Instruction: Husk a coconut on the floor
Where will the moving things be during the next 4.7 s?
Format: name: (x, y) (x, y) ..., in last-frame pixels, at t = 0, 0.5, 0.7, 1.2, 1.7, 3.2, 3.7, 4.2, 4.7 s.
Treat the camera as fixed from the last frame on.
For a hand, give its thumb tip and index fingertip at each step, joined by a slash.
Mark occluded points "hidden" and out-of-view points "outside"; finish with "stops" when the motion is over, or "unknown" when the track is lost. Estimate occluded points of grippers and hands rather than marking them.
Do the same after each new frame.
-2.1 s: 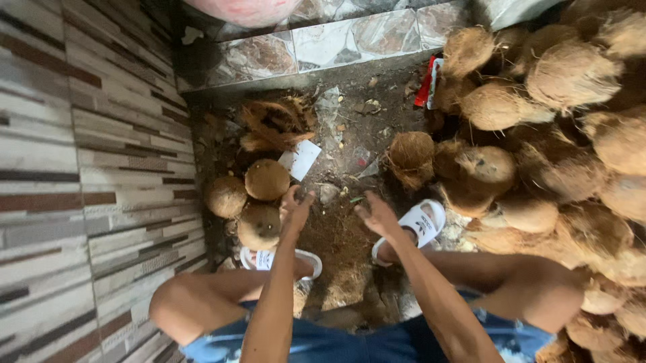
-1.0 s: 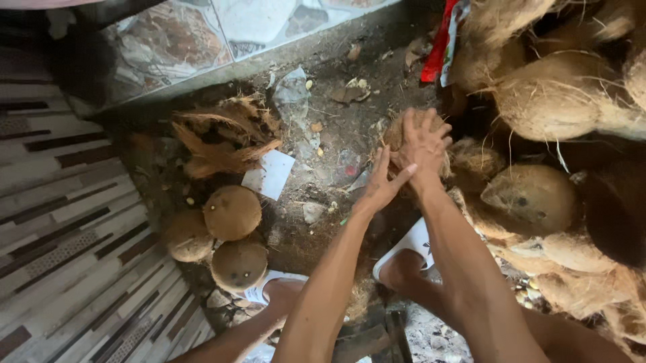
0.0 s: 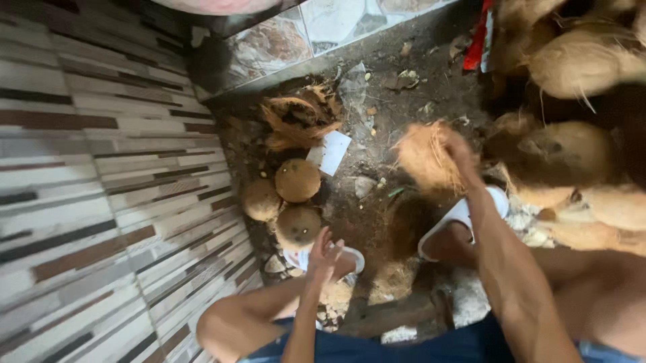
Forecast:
fibrous brown coconut: (430, 156) (346, 301) (347, 347) (335, 338) (315, 344) (355, 321) (351, 321) (333, 322) (334, 314)
left hand: (344, 245)/(326, 230) (279, 268)/(328, 254) (285, 284)/(333, 260) (270, 307)/(312, 274) (247, 351)/(297, 288) (348, 323)/(332, 272) (339, 317)/(337, 272) (328, 315)/(319, 271) (313, 302)/(331, 266)
right hand: (439, 126)/(442, 126) (335, 305)/(310, 253) outside/(304, 280) (384, 304)/(392, 242) (341, 351)/(351, 280) (400, 272)/(388, 266) (429, 247)/(429, 284) (328, 312)/(344, 264) (403, 255)/(392, 265)

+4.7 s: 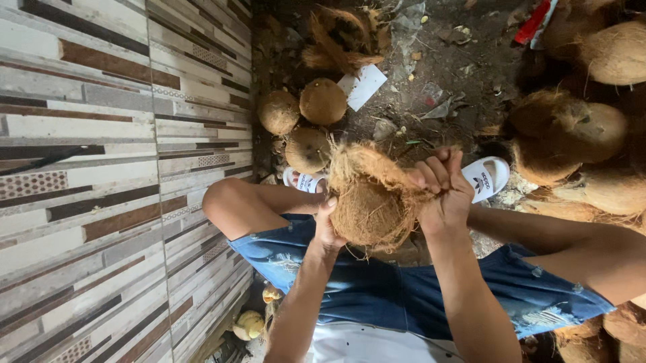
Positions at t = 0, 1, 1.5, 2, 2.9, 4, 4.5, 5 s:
fibrous brown coconut: (372, 202) (378, 197) (387, 198) (388, 206) (386, 207) (379, 203) (381, 206) (376, 201)
left hand: (339, 199)/(353, 182) (352, 200)/(336, 174) (359, 200)/(354, 167) (362, 211)/(336, 204) (371, 195)/(373, 187) (355, 188)/(366, 187) (361, 203)/(363, 190) (372, 210)/(346, 188)
right hand: (458, 159)/(447, 164) (453, 167)/(424, 192) (501, 171)/(482, 209) (491, 173)/(479, 217) (460, 183)/(461, 216) (393, 187)/(394, 185) (473, 183)/(438, 220) (466, 214)/(471, 145)

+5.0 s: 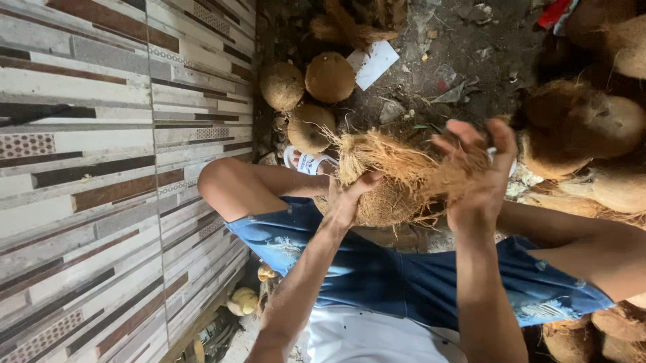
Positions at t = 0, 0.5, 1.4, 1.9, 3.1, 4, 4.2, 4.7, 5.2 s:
left hand: (378, 193)/(351, 170) (385, 181)/(372, 172) (383, 192)/(337, 177) (367, 190)/(360, 165) (390, 186)/(368, 157) (405, 185)/(376, 158) (404, 194)/(378, 160) (403, 197)/(381, 156) (405, 186)/(373, 153)
right hand: (486, 201)/(494, 129) (493, 167)/(452, 196) (412, 172)/(423, 181) (510, 133)/(504, 151) (382, 186)/(395, 136) (394, 167)/(399, 148) (414, 155)/(415, 152) (452, 165)/(435, 188) (473, 165)/(461, 190)

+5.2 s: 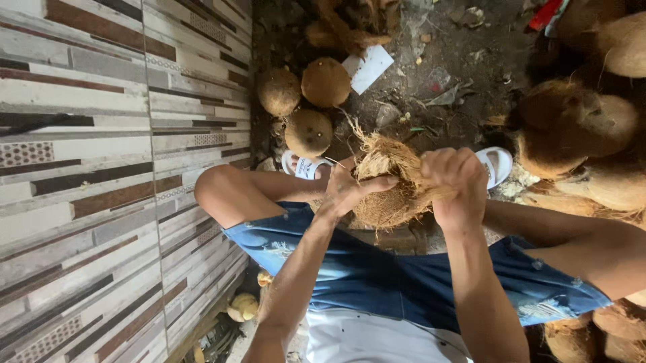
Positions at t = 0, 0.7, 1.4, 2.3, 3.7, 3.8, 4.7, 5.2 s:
fibrous brown coconut: (387, 188) (391, 201) (391, 199) (394, 195) (395, 188) (396, 189) (405, 195) (411, 188)
left hand: (399, 185)/(367, 153) (381, 181)/(389, 180) (402, 197)/(378, 166) (411, 200)/(390, 158) (366, 179)/(346, 181) (368, 180)/(353, 176) (380, 166)/(396, 176) (375, 178)/(373, 178)
right hand: (465, 163)/(454, 189) (493, 160)/(474, 204) (389, 189)/(392, 158) (469, 166)/(445, 188) (471, 177)/(441, 189) (481, 180)/(448, 192) (516, 186)/(484, 232) (508, 175)/(468, 183)

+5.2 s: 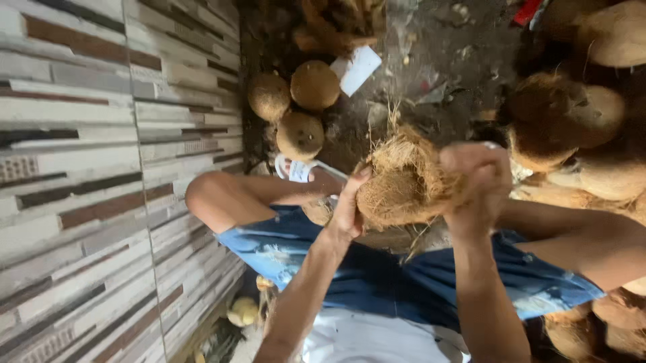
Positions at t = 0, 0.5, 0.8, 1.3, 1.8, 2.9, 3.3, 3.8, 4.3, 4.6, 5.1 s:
fibrous brown coconut: (401, 184) (395, 183) (391, 183) (393, 181) (394, 181) (391, 170) (392, 155) (389, 171) (394, 183) (409, 177) (383, 187)
left hand: (365, 175)/(366, 175) (364, 174)/(365, 168) (365, 172)/(364, 165) (356, 167)/(369, 168) (355, 171)/(387, 171) (380, 191)/(375, 145) (364, 140)/(371, 136) (394, 176)/(371, 140) (386, 191)/(364, 148) (395, 199)/(365, 140) (326, 162)/(356, 162)
right hand: (492, 167)/(453, 177) (506, 152)/(474, 196) (507, 154)/(476, 199) (470, 160)/(428, 175) (514, 149)/(468, 186) (373, 205)/(382, 235) (411, 215)/(394, 250) (387, 216)/(399, 129) (434, 160)/(425, 156) (435, 179)/(433, 175) (472, 156)/(457, 139)

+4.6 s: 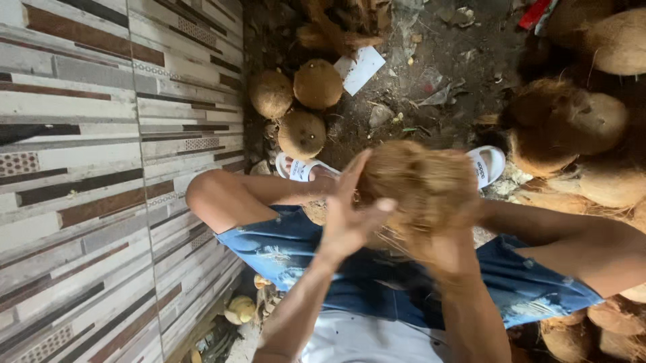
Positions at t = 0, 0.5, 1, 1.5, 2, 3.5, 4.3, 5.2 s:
fibrous brown coconut: (412, 190) (386, 199) (389, 198) (387, 188) (391, 188) (386, 192) (385, 183) (387, 192)
left hand: (399, 212)/(369, 153) (330, 173)/(359, 173) (377, 252)/(348, 163) (357, 219)/(356, 159) (404, 243)/(341, 172) (364, 201)/(358, 180) (365, 190)/(353, 137) (373, 192)/(367, 175)
right hand: (438, 192)/(436, 188) (475, 171)/(460, 154) (422, 174)/(454, 148) (419, 185)/(433, 162) (442, 155)/(443, 166) (494, 168)/(449, 190) (472, 161)/(455, 188) (440, 169)/(435, 210)

